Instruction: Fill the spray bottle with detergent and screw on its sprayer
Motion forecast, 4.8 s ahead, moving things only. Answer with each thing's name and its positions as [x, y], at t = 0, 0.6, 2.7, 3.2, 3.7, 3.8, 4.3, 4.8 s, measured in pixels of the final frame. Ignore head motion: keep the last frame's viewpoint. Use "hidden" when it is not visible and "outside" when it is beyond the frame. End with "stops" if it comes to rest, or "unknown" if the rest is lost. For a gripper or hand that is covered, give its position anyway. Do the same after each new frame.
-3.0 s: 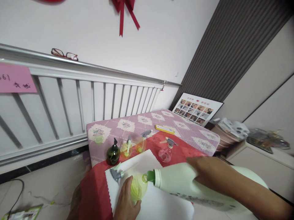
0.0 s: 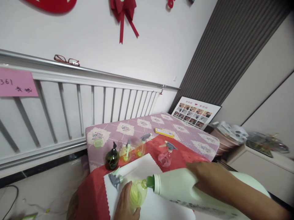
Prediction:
pale green detergent jug: [200, 193] [201, 193] [168, 177] stops
ribbed yellow spray bottle: [138, 194] [138, 195] [140, 193] [140, 193] [139, 198] [140, 200] stops
grey trigger sprayer head: [115, 180] [115, 180] [115, 180] [111, 178] [176, 167] [188, 171] [166, 174] [156, 183]

